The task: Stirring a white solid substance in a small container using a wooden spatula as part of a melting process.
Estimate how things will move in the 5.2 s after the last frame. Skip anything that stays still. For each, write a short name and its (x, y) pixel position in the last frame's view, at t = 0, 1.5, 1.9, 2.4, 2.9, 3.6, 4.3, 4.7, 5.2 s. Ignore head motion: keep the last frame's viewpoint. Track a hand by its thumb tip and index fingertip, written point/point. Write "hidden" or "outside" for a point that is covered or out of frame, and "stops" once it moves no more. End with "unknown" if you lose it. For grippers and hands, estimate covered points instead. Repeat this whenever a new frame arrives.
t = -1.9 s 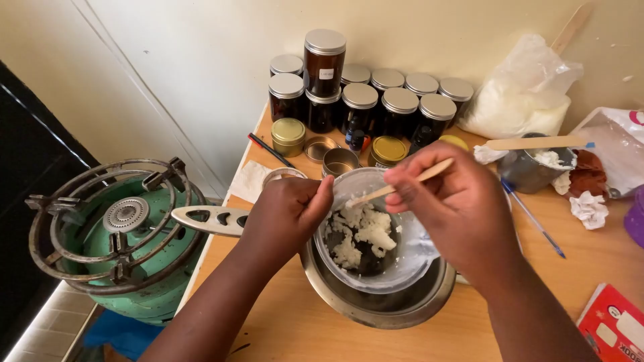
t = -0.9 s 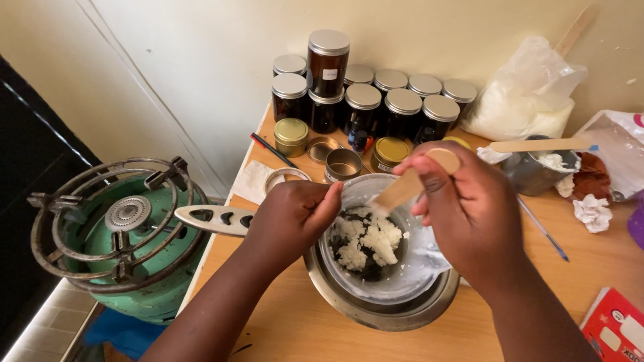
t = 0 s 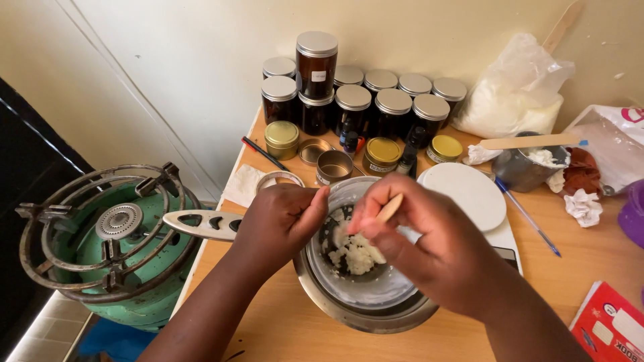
wooden spatula: (380, 216) (515, 155) (525, 166) (448, 165) (516, 154) (517, 192) (483, 178) (481, 186) (365, 231)
left hand: (329, 193)/(297, 225) (336, 202)/(325, 223) (332, 198)/(306, 228) (332, 197)/(298, 228) (331, 200)/(299, 229) (325, 188)/(288, 220) (329, 194)/(293, 224) (325, 189)/(288, 221) (328, 193)/(295, 226)
right hand: (365, 224)/(365, 227) (578, 109)/(538, 119) (641, 114)/(597, 106) (465, 125)/(481, 129) (576, 96)/(571, 131) (575, 151)/(561, 140) (511, 146)/(536, 140) (509, 151)/(512, 144) (347, 238)/(350, 243)

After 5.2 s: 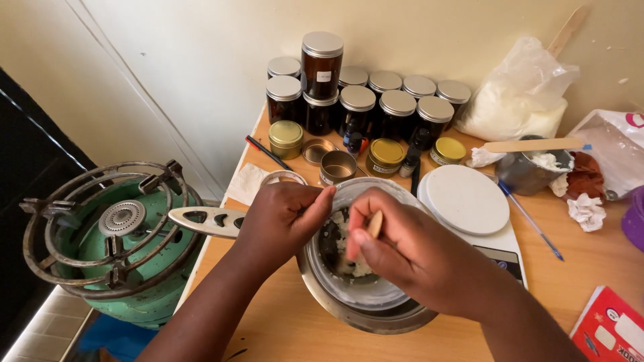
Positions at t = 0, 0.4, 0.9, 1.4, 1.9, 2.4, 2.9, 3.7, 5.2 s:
wooden spatula: (372, 229) (409, 221) (373, 224) (380, 213) (394, 215) (401, 213) (404, 199) (401, 226) (390, 219)
clear plastic jug with white wax: (366, 244) (369, 242) (367, 243) (369, 243) (368, 248) (374, 247) (381, 229) (374, 230) (379, 241)
left hand: (335, 192)/(301, 223) (333, 189)/(299, 221) (336, 190)/(301, 222) (336, 191)/(300, 221) (335, 195)/(302, 228) (338, 196)/(304, 226) (347, 175)/(320, 206) (356, 180)/(320, 195) (359, 187)/(325, 209)
right hand: (354, 236)/(357, 242) (395, 212)/(392, 214) (377, 204)/(375, 212) (380, 199)/(380, 202) (381, 191)/(380, 205) (385, 192)/(390, 214) (396, 154)/(398, 165) (396, 217)/(395, 216) (398, 201)/(381, 216)

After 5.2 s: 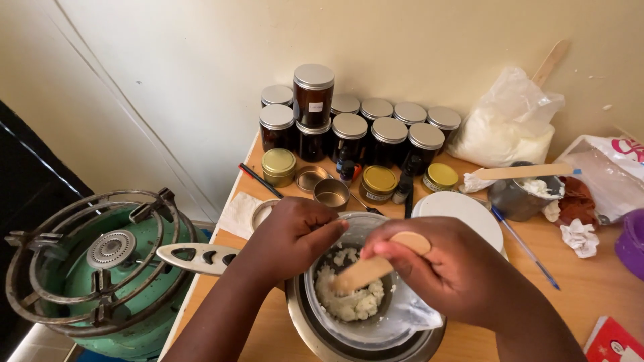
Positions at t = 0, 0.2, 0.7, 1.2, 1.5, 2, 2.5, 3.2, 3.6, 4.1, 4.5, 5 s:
wooden spatula: (376, 265) (369, 283) (392, 275) (377, 236) (370, 266) (377, 236) (397, 240) (377, 249) (400, 260) (377, 278) (388, 234) (385, 276)
right hand: (383, 249)/(368, 260) (355, 275)/(365, 281) (373, 284)/(376, 293) (382, 227)/(366, 218) (367, 238)/(364, 261) (369, 235)/(358, 233) (407, 214)/(391, 234) (388, 228)/(365, 241) (392, 268)/(383, 266) (367, 257)/(388, 285) (401, 209)/(383, 225) (381, 250)/(380, 275)

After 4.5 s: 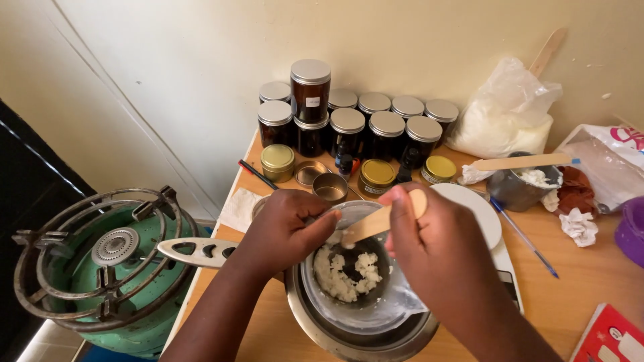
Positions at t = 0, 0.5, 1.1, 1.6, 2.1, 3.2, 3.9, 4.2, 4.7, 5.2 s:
wooden spatula: (382, 220) (380, 262) (358, 231) (383, 248) (361, 249) (391, 256) (373, 260) (407, 227) (380, 261) (382, 247)
right hand: (394, 195)/(378, 212) (376, 236)/(376, 261) (366, 209)/(350, 227) (380, 240)/(373, 248) (361, 224)/(357, 254) (383, 242)/(386, 258) (368, 229)/(372, 259) (423, 196)/(403, 219) (376, 237)/(377, 262) (357, 252)/(339, 246)

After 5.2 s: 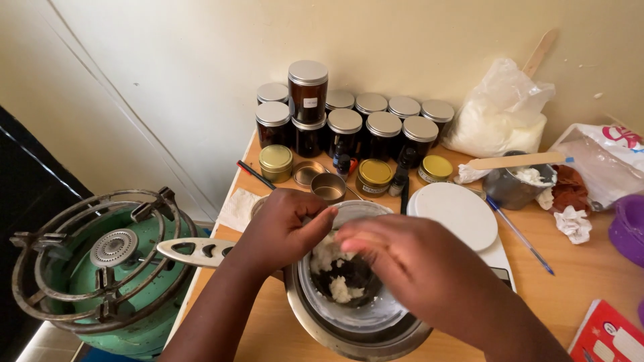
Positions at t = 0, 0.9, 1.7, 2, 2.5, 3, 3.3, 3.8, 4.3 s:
wooden spatula: (380, 244) (384, 219) (392, 217) (356, 239) (380, 225) (358, 224) (362, 255) (379, 234) (355, 224)
right hand: (356, 249)/(337, 244) (391, 197)/(375, 219) (405, 180)/(389, 214) (360, 208)/(348, 235) (383, 199)/(372, 225) (362, 206)/(352, 216) (358, 225)/(358, 251) (375, 207)/(374, 232) (362, 206)/(351, 218)

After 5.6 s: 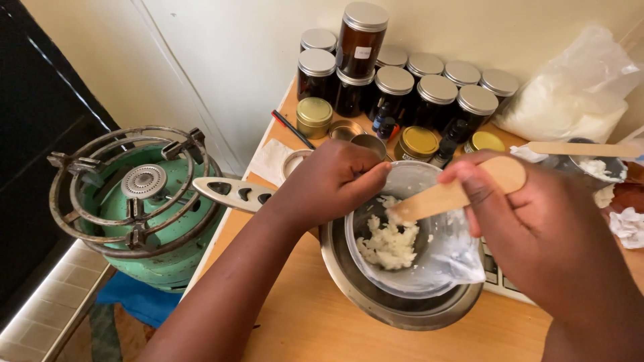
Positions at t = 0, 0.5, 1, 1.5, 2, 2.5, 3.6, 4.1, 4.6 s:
wooden spatula: (453, 194) (430, 212) (406, 216) (424, 208) (436, 208) (413, 215) (424, 232) (431, 194) (456, 200)
right hand: (468, 172)/(442, 185) (429, 218)/(408, 207) (410, 200)/(395, 218) (423, 188)/(449, 225) (428, 209)/(411, 205) (414, 189)/(439, 232) (423, 205)/(460, 247) (428, 186)/(415, 194) (470, 171)/(444, 195)

